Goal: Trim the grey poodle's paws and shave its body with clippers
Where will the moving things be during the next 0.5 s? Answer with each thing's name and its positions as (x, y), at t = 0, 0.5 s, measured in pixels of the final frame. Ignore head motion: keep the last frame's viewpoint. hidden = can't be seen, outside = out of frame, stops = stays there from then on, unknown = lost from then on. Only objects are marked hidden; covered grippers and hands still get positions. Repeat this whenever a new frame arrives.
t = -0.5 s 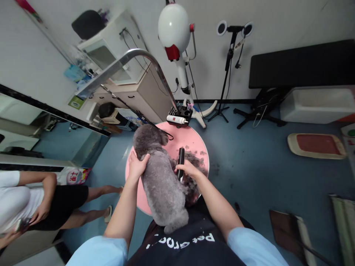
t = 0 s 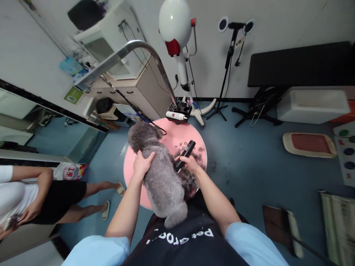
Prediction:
black electric clippers: (185, 155) (183, 163)

